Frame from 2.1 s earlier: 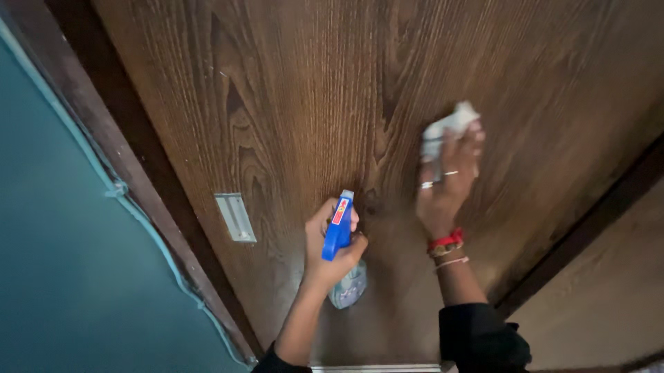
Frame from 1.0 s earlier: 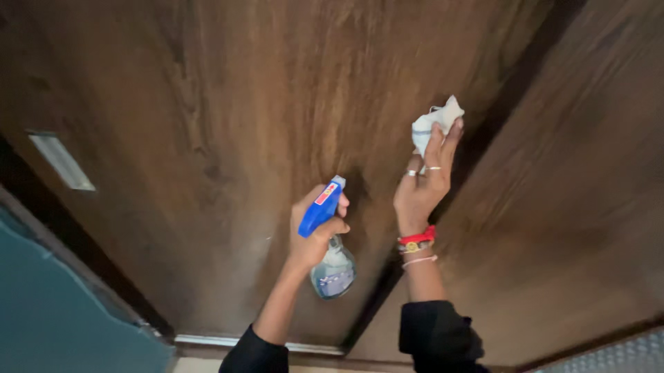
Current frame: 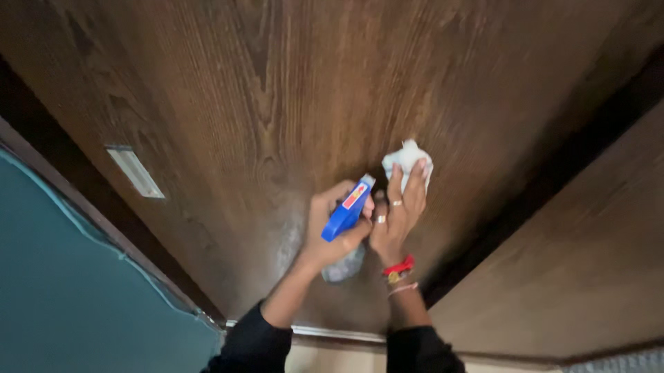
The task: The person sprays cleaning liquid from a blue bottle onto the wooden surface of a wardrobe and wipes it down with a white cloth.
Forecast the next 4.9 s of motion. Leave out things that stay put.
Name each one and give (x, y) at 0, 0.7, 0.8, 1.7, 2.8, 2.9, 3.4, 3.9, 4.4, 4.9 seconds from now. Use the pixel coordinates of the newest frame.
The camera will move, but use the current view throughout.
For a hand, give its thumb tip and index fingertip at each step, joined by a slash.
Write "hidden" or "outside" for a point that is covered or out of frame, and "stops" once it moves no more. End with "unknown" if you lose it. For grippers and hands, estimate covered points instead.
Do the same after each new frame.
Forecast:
spray bottle with blue trigger head: (347, 218) (227, 230) (221, 237) (232, 253) (164, 248) (150, 250) (156, 249) (178, 253) (221, 258) (309, 247)
white cloth: (408, 163) (325, 162) (362, 173) (354, 200) (355, 185) (335, 175) (293, 162) (228, 139) (378, 133) (414, 174)
left hand: (367, 221)/(367, 209) (241, 229)/(246, 215) (240, 234)/(241, 222) (256, 241)/(244, 251) (187, 241)/(182, 238) (173, 241)/(173, 239) (182, 243)/(178, 241) (200, 251)/(196, 247) (244, 254)/(242, 250) (331, 246)/(328, 243)
right hand: (383, 198)/(397, 167) (309, 184)/(327, 160) (345, 184)/(375, 165) (341, 208)/(364, 193) (346, 195)/(359, 184) (325, 192)/(338, 177) (298, 191)/(285, 167) (244, 176)/(214, 150) (368, 163)/(370, 141) (413, 202)/(409, 177)

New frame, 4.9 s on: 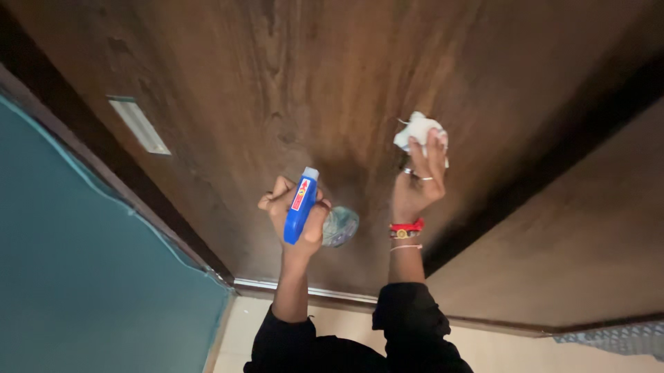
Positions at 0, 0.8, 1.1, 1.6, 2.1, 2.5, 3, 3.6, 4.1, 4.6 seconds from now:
spray bottle with blue trigger head: (304, 209) (291, 215) (260, 216) (145, 237) (135, 218) (130, 222) (132, 209) (183, 203) (244, 198) (326, 190)
white cloth: (420, 134) (386, 136) (463, 71) (267, 134) (212, 79) (269, 94) (202, 118) (249, 103) (440, 92) (440, 99)
left hand: (327, 208)/(324, 206) (315, 209)/(310, 206) (290, 213)/(279, 211) (177, 226)/(164, 226) (155, 216)/(145, 209) (151, 219)/(143, 213) (156, 207)/(147, 199) (205, 209)/(199, 198) (265, 203)/(261, 194) (343, 192)/(344, 185)
right hand: (417, 164)/(414, 137) (388, 154)/(383, 140) (441, 90)/(462, 68) (262, 163)/(261, 131) (211, 121)/(195, 96) (262, 114)/(256, 89) (203, 145)/(186, 126) (248, 130)/(234, 110) (430, 99)/(448, 78) (428, 118)/(431, 100)

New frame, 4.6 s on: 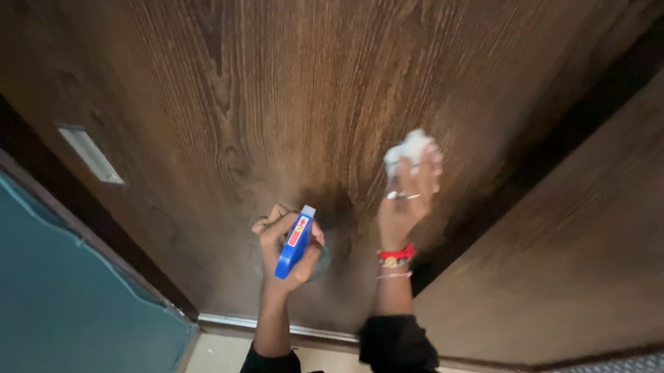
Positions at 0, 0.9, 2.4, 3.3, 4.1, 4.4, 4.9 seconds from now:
spray bottle with blue trigger head: (298, 246) (234, 258) (43, 266) (51, 238) (162, 232) (234, 215) (281, 228)
white cloth: (409, 153) (373, 188) (190, 141) (215, 166) (301, 178) (343, 173) (437, 166)
left hand: (315, 246)/(315, 240) (256, 257)/(253, 249) (71, 267)/(78, 254) (74, 236)/(86, 226) (186, 229)/(187, 222) (260, 210)/(259, 205) (301, 224)/(304, 213)
right hand: (398, 170)/(400, 154) (353, 189)/(394, 179) (183, 166)/(180, 143) (209, 179)/(222, 166) (288, 196)/(302, 176) (326, 193)/(336, 172) (423, 180)/(439, 162)

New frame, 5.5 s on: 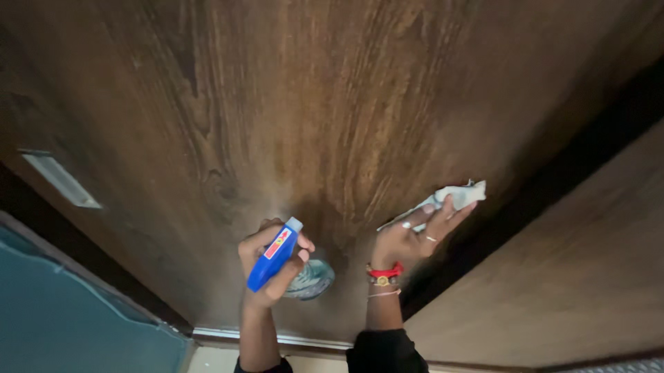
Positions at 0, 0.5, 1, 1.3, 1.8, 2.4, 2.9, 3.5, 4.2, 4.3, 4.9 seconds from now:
spray bottle with blue trigger head: (279, 258) (267, 250) (282, 252) (287, 254) (290, 265) (263, 283) (168, 282) (114, 284) (70, 297) (68, 298) (51, 297)
white cloth: (446, 200) (481, 129) (441, 217) (412, 201) (387, 183) (391, 205) (345, 207) (224, 205) (188, 199) (196, 193) (122, 171)
left hand: (301, 256)/(305, 244) (289, 247)/(292, 239) (301, 252)/(304, 244) (306, 253)/(311, 245) (311, 265)/(314, 255) (283, 280)/(289, 264) (191, 273)/(192, 256) (131, 275)/(131, 255) (90, 289)/(84, 270) (89, 289)/(83, 270) (69, 294)/(72, 275)
right hand: (430, 206)/(450, 193) (453, 152)/(480, 132) (430, 214)/(469, 213) (393, 216)/(418, 195) (360, 207)/(379, 184) (371, 221)/(394, 200) (331, 217)/(352, 199) (221, 232)/(210, 206) (188, 230)/(169, 205) (199, 221)/(179, 194) (138, 201)/(102, 182)

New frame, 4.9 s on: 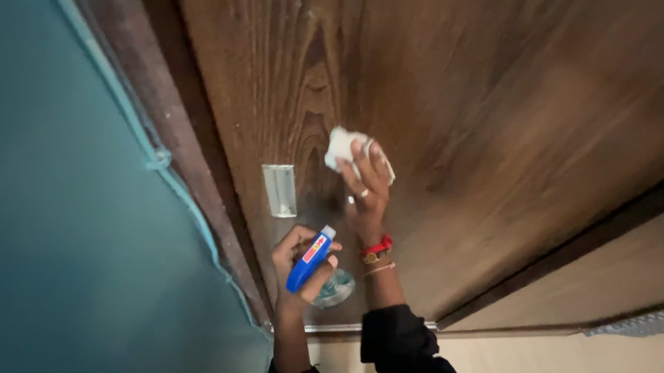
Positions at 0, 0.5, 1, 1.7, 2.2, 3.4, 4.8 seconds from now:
spray bottle with blue trigger head: (313, 263) (304, 269) (303, 264) (351, 255) (397, 245) (539, 231) (301, 231)
white cloth: (353, 151) (418, 124) (379, 177) (444, 189) (517, 198) (566, 197) (368, 158)
left hand: (331, 259)/(322, 244) (322, 263)/(313, 249) (322, 253)/(309, 245) (372, 246)/(358, 237) (416, 241)/(401, 231) (554, 229)/(547, 215) (321, 222)/(313, 209)
right hand: (357, 179)/(343, 161) (406, 166)/(410, 131) (380, 197)/(377, 183) (442, 195)/(467, 183) (518, 199)/(546, 195) (552, 208)/(571, 199) (361, 184)/(374, 164)

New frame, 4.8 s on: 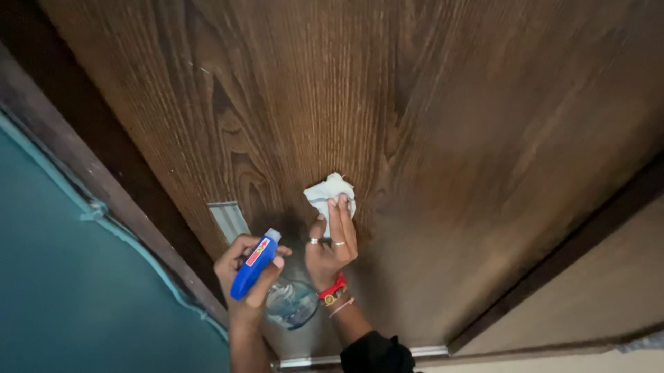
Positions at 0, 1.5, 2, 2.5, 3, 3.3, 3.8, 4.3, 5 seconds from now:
spray bottle with blue trigger head: (259, 269) (491, 258) (492, 273) (448, 263) (387, 266) (335, 276) (289, 290) (279, 282) (257, 262)
white cloth: (331, 195) (617, 153) (608, 217) (556, 169) (514, 196) (404, 200) (381, 192) (381, 200) (355, 171)
left hand: (280, 260)/(273, 247) (503, 251)/(494, 238) (505, 263)/(499, 252) (462, 253)/(453, 241) (402, 257)/(395, 244) (350, 261)/(337, 250) (303, 278)/(293, 263) (297, 274)/(290, 258) (274, 249)/(266, 238)
right hand: (326, 221)/(334, 201) (601, 176)/(631, 150) (589, 227)/(621, 216) (530, 194)/(561, 171) (483, 211)/(514, 193) (386, 220)/(403, 198) (361, 213)/(377, 190) (364, 216)/(376, 198) (343, 192)/(353, 169)

